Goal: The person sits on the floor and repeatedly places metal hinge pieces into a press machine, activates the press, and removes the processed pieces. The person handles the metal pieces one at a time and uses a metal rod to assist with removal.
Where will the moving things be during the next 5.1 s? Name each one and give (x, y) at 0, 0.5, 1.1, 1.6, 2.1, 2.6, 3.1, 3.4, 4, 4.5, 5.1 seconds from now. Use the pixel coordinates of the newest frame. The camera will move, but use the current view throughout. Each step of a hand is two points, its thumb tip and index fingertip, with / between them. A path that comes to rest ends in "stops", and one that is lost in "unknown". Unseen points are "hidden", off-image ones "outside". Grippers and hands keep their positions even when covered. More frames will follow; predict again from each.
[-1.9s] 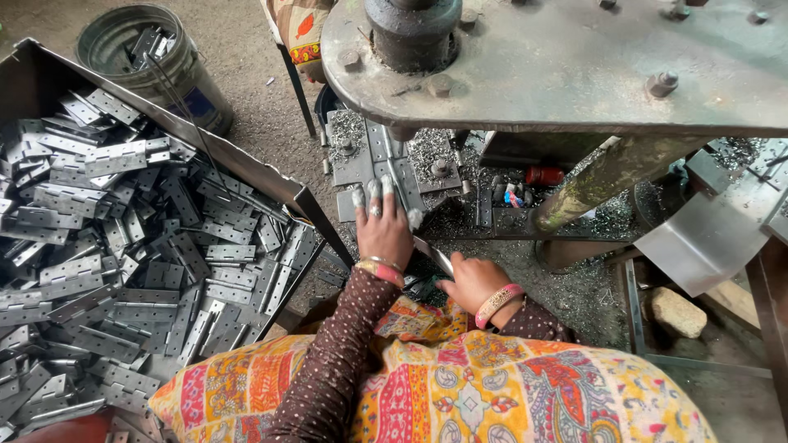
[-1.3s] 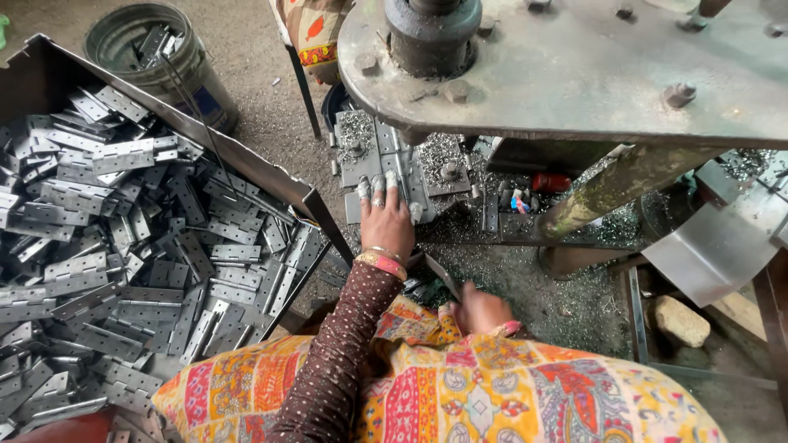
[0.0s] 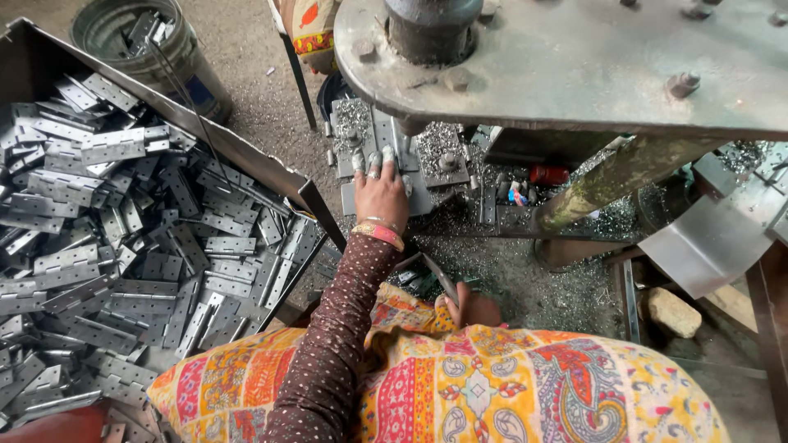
steel hinge: (395, 148) (395, 145) (394, 137) (394, 138) (394, 135) (399, 159) (397, 143) (398, 137) (399, 134) (403, 178) (379, 177)
left hand: (398, 186)/(397, 179) (399, 193)/(396, 184) (395, 176)/(394, 171) (397, 177)/(396, 176) (400, 172)/(396, 170) (409, 199)/(399, 200) (401, 183)/(398, 183) (401, 172)/(400, 173) (403, 170)/(401, 172) (404, 225)/(404, 210) (390, 178)/(383, 178)
right hand: (444, 300)/(460, 296) (441, 302)/(454, 289) (454, 302)/(464, 279) (450, 298)/(454, 300) (449, 296)/(464, 292) (448, 294)/(467, 285) (446, 294)/(465, 283) (449, 295)/(468, 285) (449, 296)/(463, 287) (460, 273)/(469, 259) (464, 263)/(469, 259)

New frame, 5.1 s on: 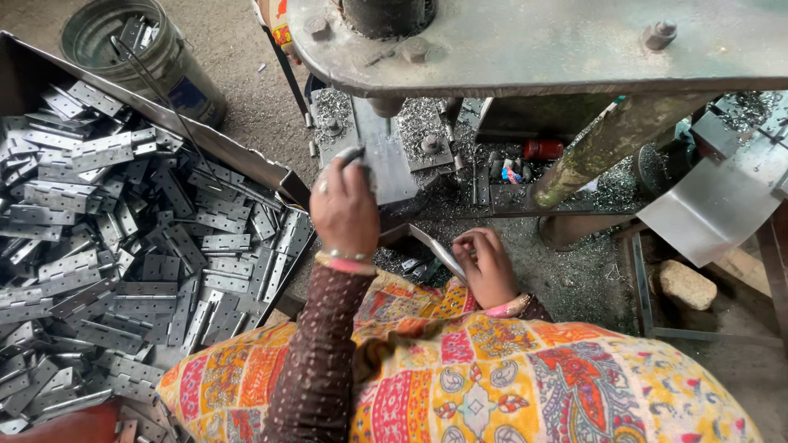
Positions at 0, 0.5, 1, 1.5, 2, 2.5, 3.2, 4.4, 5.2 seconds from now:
bent metal lever handle: (438, 250) (428, 245) (432, 263) (436, 260) (434, 271) (436, 266) (437, 255) (425, 248) (432, 253)
steel hinge: (353, 164) (389, 174) (379, 167) (381, 155) (376, 150) (372, 132) (372, 116) stops
left hand: (366, 164)/(358, 164) (388, 206)/(383, 181) (386, 197)/(383, 188) (387, 190)/(381, 178) (387, 179)/(381, 165) (381, 167)/(380, 159) (381, 155)/(379, 148) (189, 275)/(122, 286) (189, 264)/(176, 256)
right hand: (453, 248)/(459, 242) (437, 280)/(458, 261) (441, 286)/(455, 281) (440, 283)/(452, 276) (439, 287)/(456, 279) (441, 285)/(458, 276) (447, 279)/(457, 267) (440, 260)/(447, 251) (441, 271)/(450, 256)

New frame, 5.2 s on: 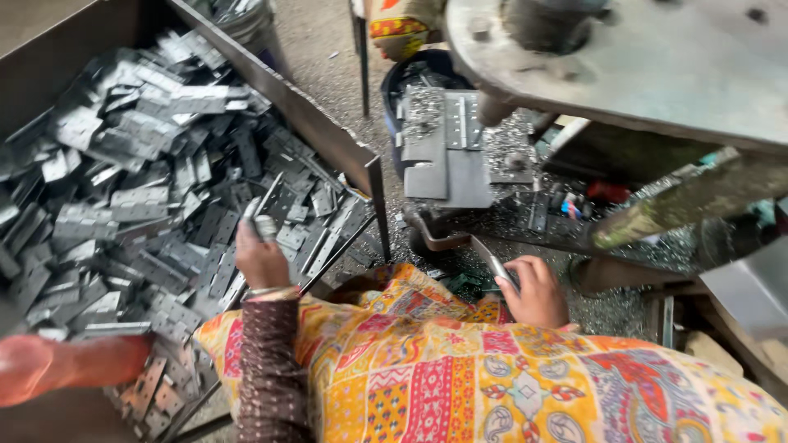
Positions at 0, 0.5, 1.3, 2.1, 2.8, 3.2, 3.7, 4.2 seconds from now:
bent metal lever handle: (492, 261) (485, 267) (482, 273) (485, 282) (483, 269) (491, 258) (494, 259) (488, 262)
steel hinge: (255, 219) (470, 185) (468, 163) (467, 141) (469, 116) (487, 195) (467, 163) (475, 182)
left hand: (264, 220)/(254, 210) (452, 221)/(447, 190) (466, 191)/(460, 177) (462, 179)/(459, 169) (456, 168)/(457, 161) (471, 223)/(467, 207) (466, 192)/(474, 171) (461, 218)/(458, 203)
right hand: (498, 280)/(509, 268) (487, 295)/(506, 280) (488, 301)/(504, 295) (486, 305)/(501, 300) (483, 299)/(498, 285) (507, 270)/(524, 254) (506, 274)/(524, 258) (493, 283)/(508, 268)

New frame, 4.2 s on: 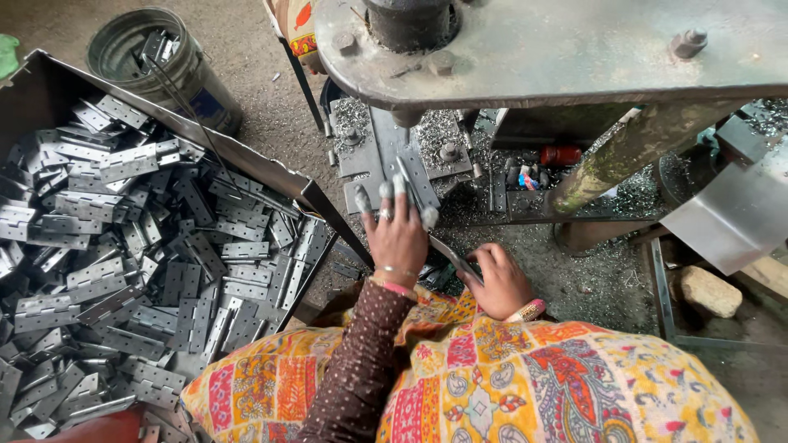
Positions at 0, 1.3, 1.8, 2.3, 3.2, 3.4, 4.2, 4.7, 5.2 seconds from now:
bent metal lever handle: (452, 256) (454, 260) (451, 256) (469, 264) (459, 259) (456, 262) (454, 253) (462, 265) (452, 257)
steel hinge: (411, 185) (397, 137) stops
steel hinge: hidden hidden hidden hidden (198, 256) (272, 242) (424, 206) (427, 220) (410, 181)
left hand: (413, 219)/(409, 205) (405, 173)/(402, 160) (404, 174)/(400, 165) (354, 221)/(353, 204) (213, 263)/(200, 252) (280, 250)/(261, 238) (420, 231)/(424, 209) (449, 247)/(444, 225) (409, 213)/(403, 199)
right hand: (460, 275)/(472, 257) (466, 288)/(481, 276) (465, 290)/(482, 278) (473, 288)/(481, 267) (462, 276)/(469, 255) (461, 280)/(466, 257) (460, 274)/(470, 249) (464, 268)/(479, 240) (456, 284)/(473, 260)

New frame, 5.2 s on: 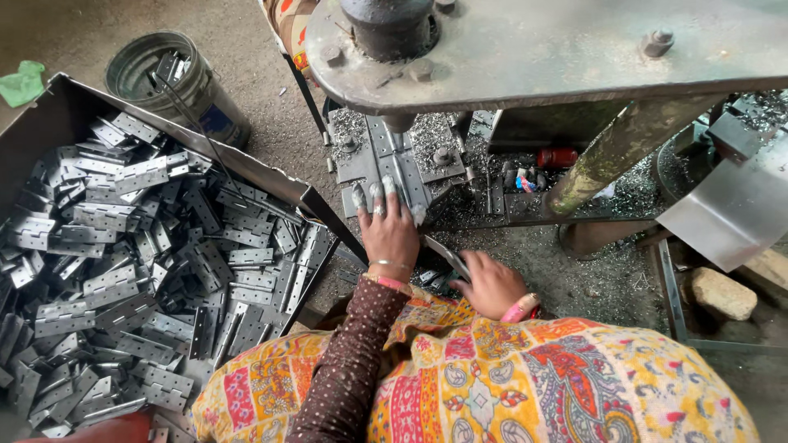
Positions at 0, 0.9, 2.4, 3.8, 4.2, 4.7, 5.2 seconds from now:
bent metal lever handle: (448, 255) (454, 274) (452, 266) (446, 253) (447, 254) (452, 269) (453, 269)
steel hinge: (404, 181) (394, 157) (388, 143) (385, 175) (406, 182) (393, 166) (393, 152)
left hand: (404, 213)/(398, 199) (400, 189)/(395, 182) (396, 186)/(394, 181) (404, 203)/(402, 183) (408, 212)/(399, 191) (398, 201)/(393, 185) (401, 189)/(400, 183)
right hand: (454, 281)/(469, 257) (462, 293)/(478, 287) (463, 292)/(479, 284) (462, 266)/(474, 248) (459, 276)/(470, 258) (454, 291)/(469, 280) (460, 293)/(473, 278)

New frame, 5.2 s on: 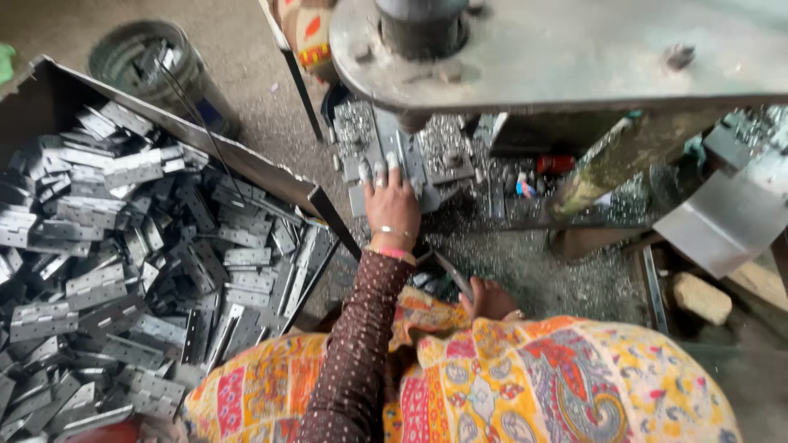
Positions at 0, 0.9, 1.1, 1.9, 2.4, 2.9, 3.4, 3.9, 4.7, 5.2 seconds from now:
steel hinge: (403, 156) (397, 138) (397, 130) (398, 136) (398, 136) (398, 136) (395, 135) hidden hidden hidden
steel hinge: hidden hidden hidden (202, 261) (239, 253) (415, 191) (406, 176) (403, 164) (398, 148) (397, 132)
left hand: (410, 193)/(408, 187) (405, 175)/(402, 171) (413, 189)/(415, 181) (218, 270)/(191, 268) (251, 249)/(239, 246) (420, 234)/(408, 214) (408, 208)/(400, 192) (408, 190)/(402, 179) (404, 191)/(401, 183) (402, 172)/(401, 169)
right hand: (460, 298)/(474, 284) (463, 294)/(478, 283) (465, 297)/(477, 287) (470, 273)/(478, 259) (461, 288)/(471, 263) (460, 300)/(476, 277) (459, 301)/(471, 292) stops

